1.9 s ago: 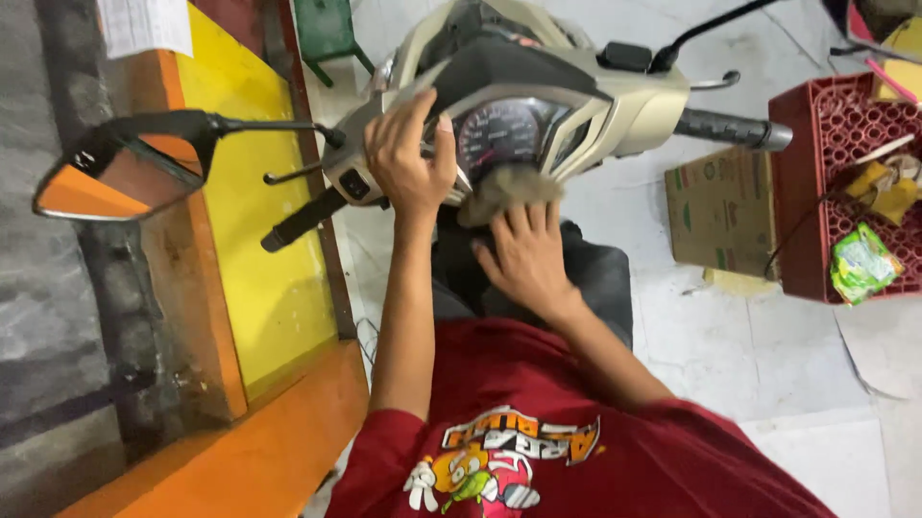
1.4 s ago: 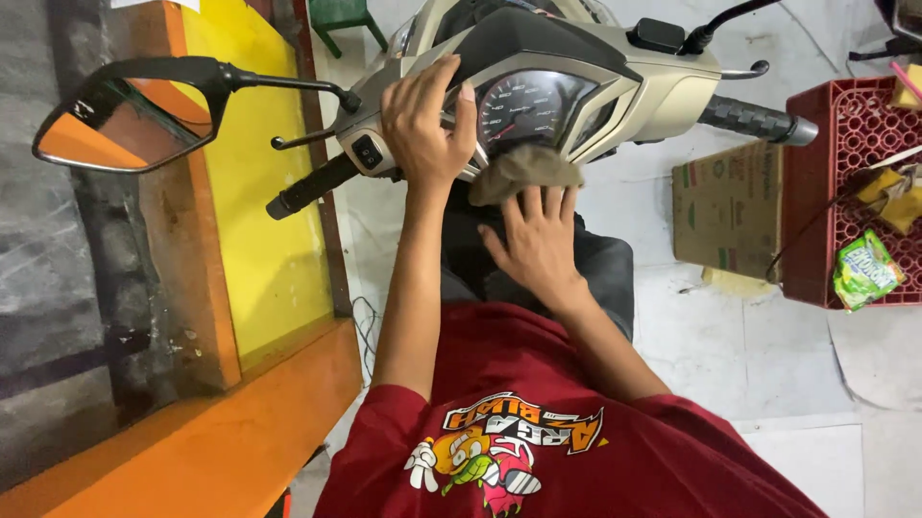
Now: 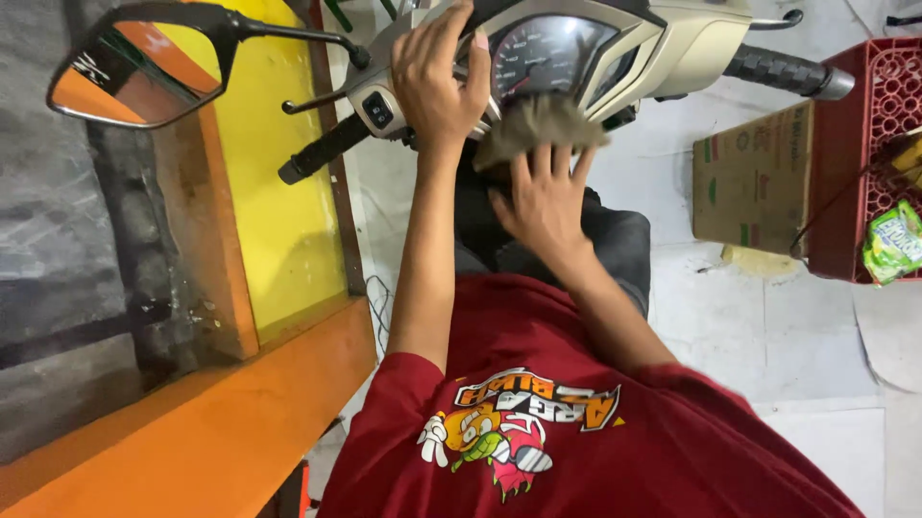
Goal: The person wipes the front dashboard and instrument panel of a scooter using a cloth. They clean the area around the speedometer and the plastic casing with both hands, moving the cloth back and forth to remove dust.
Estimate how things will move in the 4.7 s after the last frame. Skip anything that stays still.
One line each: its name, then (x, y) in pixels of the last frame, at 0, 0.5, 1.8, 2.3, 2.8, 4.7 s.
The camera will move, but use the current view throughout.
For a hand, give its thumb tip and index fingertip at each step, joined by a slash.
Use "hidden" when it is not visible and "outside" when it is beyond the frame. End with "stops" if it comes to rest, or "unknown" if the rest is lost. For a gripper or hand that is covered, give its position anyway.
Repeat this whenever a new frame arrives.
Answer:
olive-brown cleaning cloth: (539, 131) (535, 126) (536, 144) (569, 181) (582, 203) (508, 49)
left hand: (477, 36)/(466, 5) (474, 34)/(463, 4) (505, 156)/(500, 152) (545, 187)/(516, 154) (560, 190)/(562, 182) (589, 108)/(574, 41)
right hand: (493, 195)/(520, 142) (488, 180)/(517, 126) (586, 131)/(570, 100) (580, 130)/(581, 145) (593, 158)/(586, 158) (716, 10)/outside

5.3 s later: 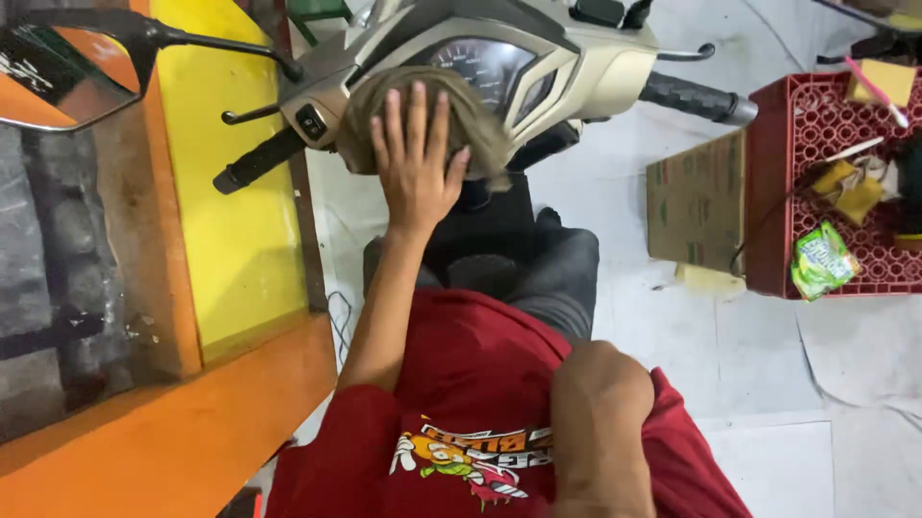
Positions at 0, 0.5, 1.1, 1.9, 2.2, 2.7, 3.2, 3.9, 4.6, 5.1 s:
olive-brown cleaning cloth: (426, 122) (452, 110) (450, 110) (441, 139) (452, 168) (450, 152) (453, 126) (440, 120) (465, 149) (463, 141)
left hand: (474, 158)/(456, 101) (471, 143)/(468, 82) (480, 129)/(462, 78) (473, 170)/(451, 127) (479, 193)/(461, 157) (491, 186)/(467, 150) (483, 162)/(450, 130) (481, 140)/(453, 111) (500, 175)/(480, 144) (501, 172)/(479, 138)
right hand: (629, 306)/(636, 257) (665, 383)/(662, 364) (507, 277)/(499, 266) (540, 10)/(536, 14) (539, 13)/(536, 17) (549, 23)/(541, 25) (554, 20)/(546, 24) (557, 19)/(563, 42) (559, 11)/(550, 25) (559, 14)/(546, 23)

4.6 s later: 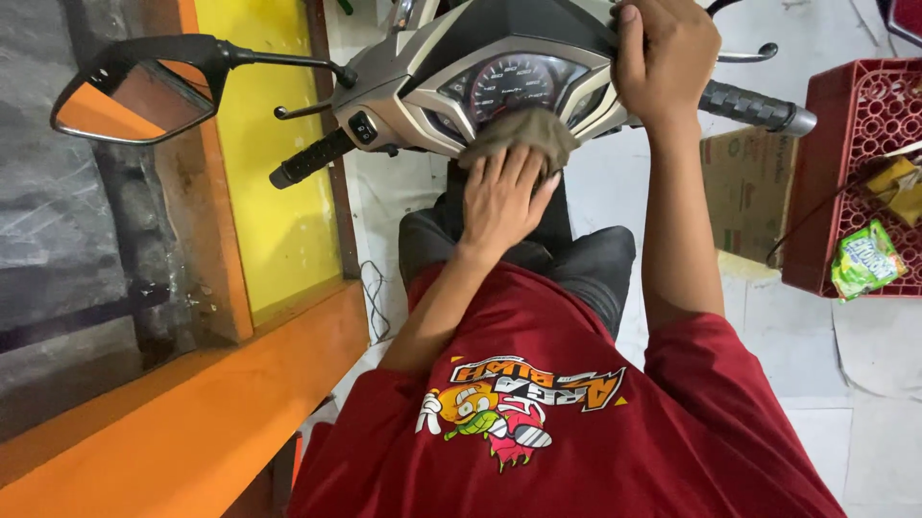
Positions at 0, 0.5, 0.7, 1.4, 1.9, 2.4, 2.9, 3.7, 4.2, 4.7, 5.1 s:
olive-brown cleaning cloth: (519, 142) (517, 134) (519, 108) (525, 150) (512, 165) (509, 150) (495, 154) (506, 119) (531, 102) (526, 95) (494, 124)
left hand: (553, 170)/(534, 137) (554, 167)/(533, 130) (565, 134)/(537, 90) (555, 180)/(531, 137) (550, 202)/(522, 163) (537, 187)/(510, 143) (549, 183)/(510, 143) (556, 161)/(535, 116) (569, 145)/(567, 114) (571, 134)/(568, 100) (536, 172)/(536, 142)
right hand: (636, 13)/(623, 25) (636, 16)/(619, 23) (636, 15)/(620, 24) (639, 18)/(621, 28) (640, 16)/(626, 30) (638, 14)/(632, 27) (638, 13)/(628, 26) (634, 22)/(634, 41) unknown

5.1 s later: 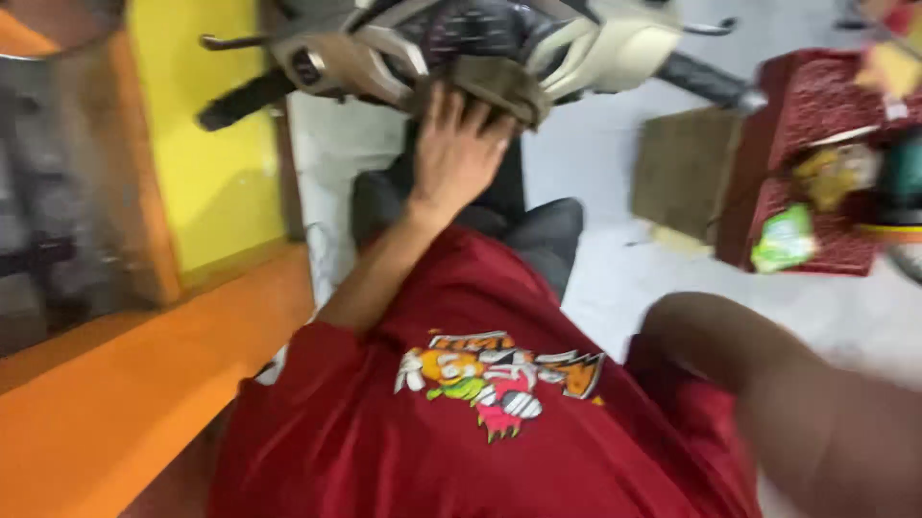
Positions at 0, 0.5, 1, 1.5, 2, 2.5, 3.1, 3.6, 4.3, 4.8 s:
olive-brown cleaning cloth: (484, 92) (517, 95) (506, 81) (509, 98) (500, 113) (487, 114) (492, 138) (484, 139) (487, 108) (482, 110)
left hand: (521, 150)/(525, 118) (537, 146)/(520, 101) (538, 138)/(511, 92) (546, 142)/(523, 87) (533, 157)/(514, 103) (531, 165)/(512, 116) (525, 185)/(505, 138) (517, 170)/(500, 136) (523, 163)/(505, 125) (512, 160)/(493, 127)
right hand: (845, 249)/(843, 235) (732, 144)/(740, 110) outside/(622, 13) outside outside outside outside outside/(625, 1) outside/(624, 2) outside/(625, 4)

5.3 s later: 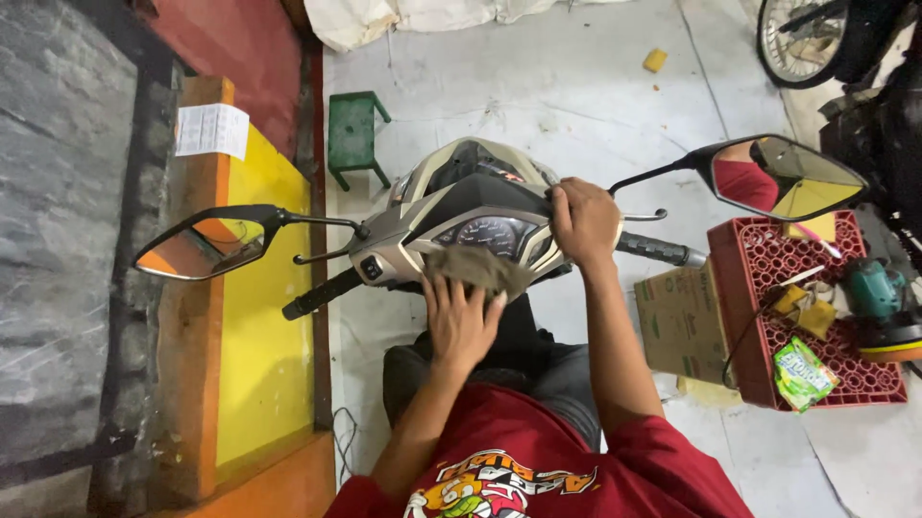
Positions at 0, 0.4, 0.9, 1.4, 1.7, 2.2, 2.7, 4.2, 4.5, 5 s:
olive-brown cleaning cloth: (475, 272) (467, 264) (461, 260) (478, 276) (479, 275) (473, 261) (508, 266) (519, 268) (514, 254) (471, 279)
left hand: (502, 300)/(485, 283) (500, 293)/(482, 276) (497, 292)/(477, 276) (508, 304)/(487, 288) (509, 307)/(494, 290) (503, 293)/(490, 280) (531, 309)/(515, 283) (533, 305)/(526, 277) (528, 292)/(518, 268) (505, 305)/(482, 277)

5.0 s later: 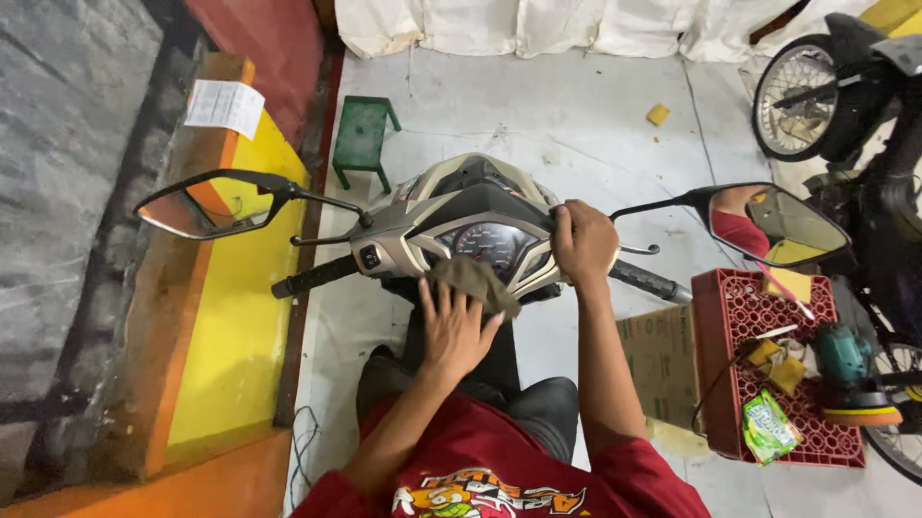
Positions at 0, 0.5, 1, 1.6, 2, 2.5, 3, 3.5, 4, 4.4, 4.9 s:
olive-brown cleaning cloth: (470, 286) (461, 276) (442, 282) (447, 297) (448, 298) (454, 303) (466, 308) (469, 312) (488, 306) (485, 285) (471, 280)
left hand: (501, 316)/(480, 286) (493, 306)/(471, 285) (474, 307)/(447, 277) (481, 320)/(452, 290) (480, 319)/(451, 289) (485, 323)/(458, 297) (493, 332)/(466, 302) (503, 340)/(477, 302) (514, 333)/(495, 297) (507, 316)/(490, 301) (502, 310)/(481, 281)

